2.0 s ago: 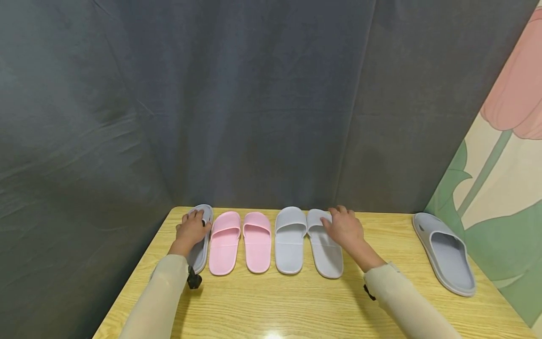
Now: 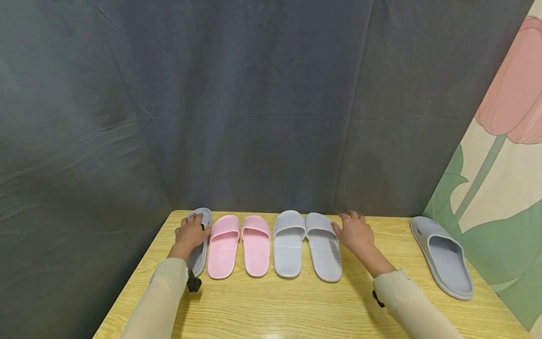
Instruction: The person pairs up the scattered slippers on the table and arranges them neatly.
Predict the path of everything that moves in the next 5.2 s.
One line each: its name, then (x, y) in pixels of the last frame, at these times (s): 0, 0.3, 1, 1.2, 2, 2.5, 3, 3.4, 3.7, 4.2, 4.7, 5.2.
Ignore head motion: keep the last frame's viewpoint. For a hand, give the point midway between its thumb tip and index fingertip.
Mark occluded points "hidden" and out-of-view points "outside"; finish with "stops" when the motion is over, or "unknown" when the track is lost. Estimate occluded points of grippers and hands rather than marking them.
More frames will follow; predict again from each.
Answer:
right hand: (343, 220) (345, 221) (349, 221) (349, 221) (353, 223) (356, 224) (360, 225) (362, 225) (363, 225) (366, 225) (370, 226) (372, 228)

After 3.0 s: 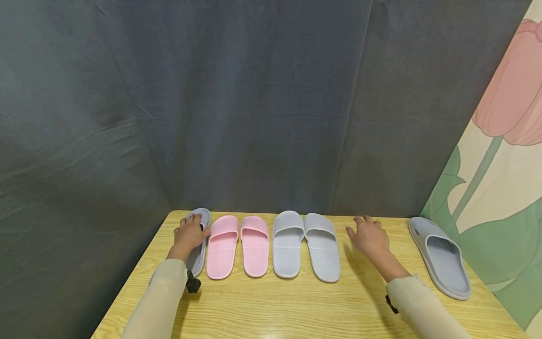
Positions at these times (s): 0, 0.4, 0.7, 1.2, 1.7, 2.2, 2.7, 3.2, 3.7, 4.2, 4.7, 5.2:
right hand: (359, 225) (360, 225) (362, 226) (365, 226) (368, 226) (370, 228) (373, 228) (376, 228) (380, 229) (385, 231) (392, 230) (402, 230)

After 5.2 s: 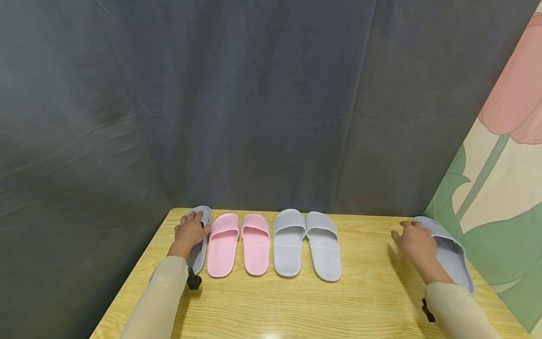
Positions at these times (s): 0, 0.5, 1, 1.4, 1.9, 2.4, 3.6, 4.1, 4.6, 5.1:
right hand: (405, 229) (416, 228) (428, 230) (431, 231) (434, 232) (435, 232) (432, 230) (433, 228) (436, 226) (434, 224)

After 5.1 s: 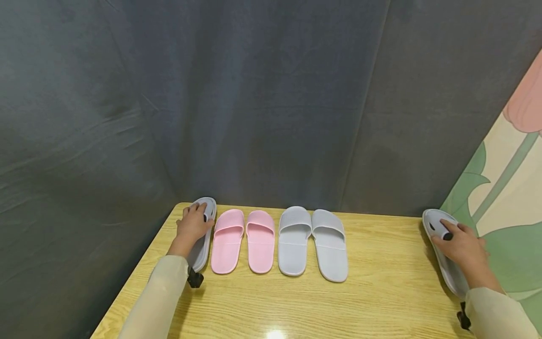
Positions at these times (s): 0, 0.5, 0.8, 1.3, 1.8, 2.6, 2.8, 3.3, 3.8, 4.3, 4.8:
lavender-gray thick-soled slipper: (197, 235) (197, 237) (198, 237) (199, 238) (202, 239) (207, 238) (208, 239) (212, 239) (218, 239) (224, 240) (230, 240)
lavender-gray thick-soled slipper: (455, 255) (453, 256) (451, 257) (450, 258) (447, 259) (444, 260) (442, 261) (438, 260) (434, 261) (429, 261) (426, 261)
right hand: (448, 226) (445, 226) (444, 228) (443, 229) (441, 229) (436, 230) (434, 230) (431, 230) (426, 230) (422, 232) (419, 232)

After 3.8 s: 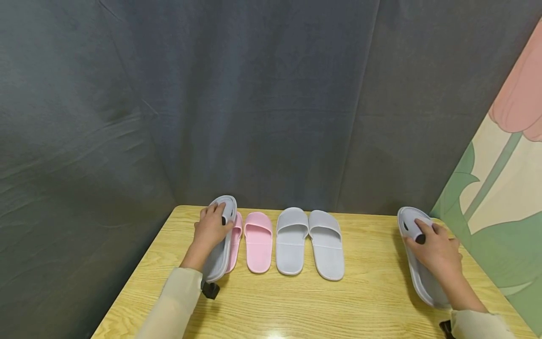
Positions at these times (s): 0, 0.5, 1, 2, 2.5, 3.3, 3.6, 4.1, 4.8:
lavender-gray thick-soled slipper: (217, 239) (223, 240) (229, 240) (239, 241) (244, 241) (253, 240) (258, 241) (266, 242) (278, 242)
lavender-gray thick-soled slipper: (426, 257) (422, 258) (419, 258) (408, 256) (403, 256) (397, 254) (395, 254) (390, 253) (389, 251)
left hand: (234, 212) (241, 212) (246, 212) (257, 213) (262, 213) (270, 213) (275, 213) (284, 214) (296, 214)
right hand: (419, 228) (415, 229) (412, 229) (402, 229) (397, 228) (391, 227) (390, 227) (385, 227) (384, 226)

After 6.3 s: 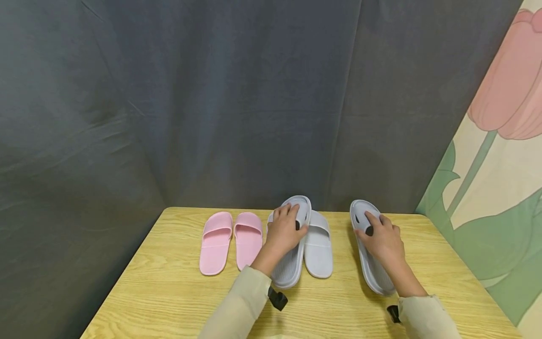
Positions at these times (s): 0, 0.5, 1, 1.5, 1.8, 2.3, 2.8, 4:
lavender-gray thick-soled slipper: (290, 242) (297, 243) (306, 243) (312, 243) (319, 243) (326, 242) (331, 242) (348, 248)
lavender-gray thick-soled slipper: (373, 247) (373, 247) (373, 247) (373, 247) (376, 247) (378, 246) (381, 246) (392, 251)
left hand: (308, 214) (316, 216) (324, 216) (332, 216) (338, 217) (345, 215) (350, 215) (367, 221)

